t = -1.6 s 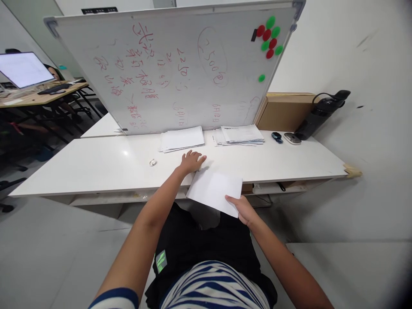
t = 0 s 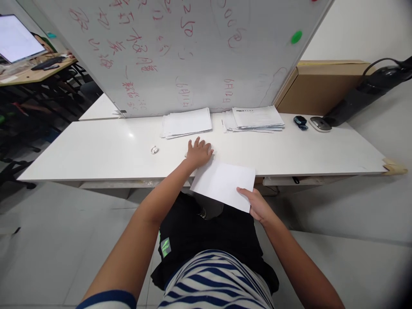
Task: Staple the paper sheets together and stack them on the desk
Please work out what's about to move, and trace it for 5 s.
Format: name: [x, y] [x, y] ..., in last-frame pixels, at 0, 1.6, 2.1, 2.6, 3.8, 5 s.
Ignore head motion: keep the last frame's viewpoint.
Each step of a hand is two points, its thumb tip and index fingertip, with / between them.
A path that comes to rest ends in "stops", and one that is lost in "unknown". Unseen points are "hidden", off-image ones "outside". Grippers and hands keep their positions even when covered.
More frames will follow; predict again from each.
white paper set: [224, 183] [271, 175] [262, 178] [258, 178] [251, 181] [180, 122]
left hand: [213, 149]/[211, 145] [207, 137]/[207, 139] [208, 137]/[207, 140] [208, 138]/[208, 140] [183, 141]/[188, 142] [190, 159]/[188, 154]
right hand: [237, 188]/[233, 184] [287, 187]/[287, 184] [278, 188]/[277, 185] [274, 188]/[274, 187] [263, 185]/[267, 182] [197, 119]/[200, 111]

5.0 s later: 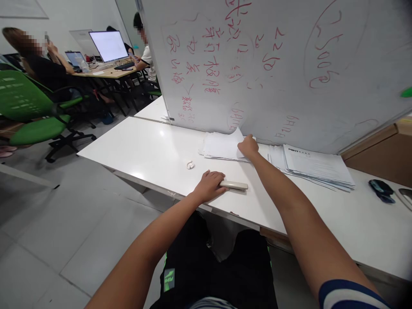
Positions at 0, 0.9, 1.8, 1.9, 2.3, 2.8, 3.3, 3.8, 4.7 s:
printed letterhead sheets: [317, 165] [317, 165] [316, 165] [316, 165] [317, 165] [317, 165] [312, 226] [296, 223] [282, 208]
left hand: [227, 189]/[226, 183] [227, 188]/[227, 181] [228, 188]/[228, 181] [228, 188]/[228, 181] [228, 188]/[228, 180] [228, 188]/[227, 180] [225, 185]/[223, 171] [279, 212]/[273, 217] [266, 199]/[262, 195]
right hand: [242, 146]/[247, 138] [294, 175]/[303, 163] [301, 176]/[299, 176] [301, 176]/[300, 176] [303, 175]/[304, 176] [309, 174]/[309, 176] [308, 251]/[302, 232] [273, 251]/[268, 232] [279, 241]/[277, 224]

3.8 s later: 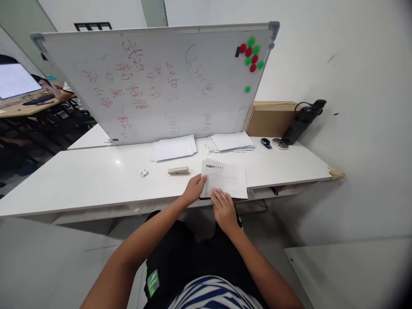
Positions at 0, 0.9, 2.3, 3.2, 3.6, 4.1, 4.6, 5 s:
printed letterhead sheets: [224, 179] [216, 174] [211, 172] [212, 171] [211, 171] [212, 171] [211, 171] hidden
blank white paper sheets: [232, 141] [232, 141] [232, 141] [232, 141] [232, 140] [229, 141] [226, 139] [214, 172]
left hand: [207, 175]/[209, 181] [203, 173]/[202, 172] [194, 167]/[198, 176] [199, 169]/[196, 178] [198, 169]/[198, 176] [198, 169]/[197, 177] [198, 169]/[198, 171] [198, 170]/[197, 167]
right hand: [216, 204]/[208, 193] [219, 196]/[216, 187] [222, 155]/[222, 146] [223, 154]/[221, 149] [222, 153]/[221, 149] [221, 149]/[222, 151] [225, 147]/[225, 145] [205, 187]/[202, 185]

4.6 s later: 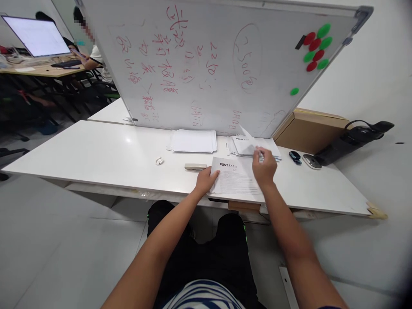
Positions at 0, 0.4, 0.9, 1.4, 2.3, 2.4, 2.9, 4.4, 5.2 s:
blank white paper sheets: [257, 144] [236, 178] [239, 179] [239, 179] [233, 172] [232, 178] [237, 183] [231, 212] [230, 210]
left hand: [218, 171]/[217, 172] [218, 172]/[217, 167] [219, 171]/[218, 171] [220, 173]/[219, 172] [217, 174]/[216, 174] [217, 175]/[215, 175] [222, 183]/[221, 185] [224, 168]/[219, 166] [224, 169]/[218, 165]
right hand: [255, 154]/[254, 151] [223, 192]/[220, 189] [225, 195]/[219, 188] [237, 196]/[236, 187] [242, 179]/[240, 174] [241, 181]/[239, 177] [243, 190]/[241, 187] [241, 219]/[238, 213] [241, 219]/[238, 212]

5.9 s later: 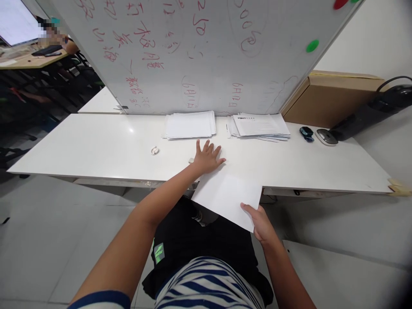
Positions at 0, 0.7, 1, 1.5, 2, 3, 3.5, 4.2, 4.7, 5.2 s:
beige stapler: [190, 159] [190, 159] [190, 159] [190, 159] [202, 170] [199, 166] [199, 168] [193, 161] [195, 160] [198, 160]
blank white paper sheets: [229, 197] [228, 195] [228, 196] [229, 196] [265, 183] [241, 182] [213, 142] [189, 125] stops
left hand: [226, 159]/[221, 147] [225, 157]/[219, 145] [223, 154]/[219, 145] [196, 136]/[205, 137] [194, 162]/[194, 154] [196, 165]/[194, 154] [197, 167]/[196, 156] [195, 164]/[193, 153] stops
right hand: [241, 202]/[238, 197] [241, 204]/[238, 197] [242, 204]/[239, 199] [244, 205]/[242, 199] [280, 197]/[279, 193] [258, 193]/[258, 190] [225, 145]/[227, 139] [215, 124]/[217, 114] [242, 135]/[246, 130] [246, 137]/[250, 130]

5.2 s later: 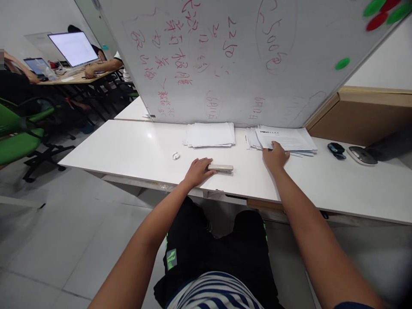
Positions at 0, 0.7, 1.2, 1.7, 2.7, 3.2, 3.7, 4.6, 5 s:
printed letterhead sheets: [285, 139] [285, 139] [286, 139] [289, 140] [288, 139] [285, 146] [279, 155] [257, 207] [266, 198]
left hand: [215, 171]/[214, 161] [215, 171]/[214, 161] [215, 171]/[213, 160] [215, 171]/[214, 160] [215, 171]/[214, 160] [215, 171]/[213, 161] [214, 171]/[213, 161] [238, 211]/[237, 211] [236, 205]/[228, 211]
right hand: [267, 149]/[272, 142] [269, 149]/[268, 144] [266, 142]/[271, 141] [266, 143]/[278, 141] [279, 142]/[280, 142] unknown

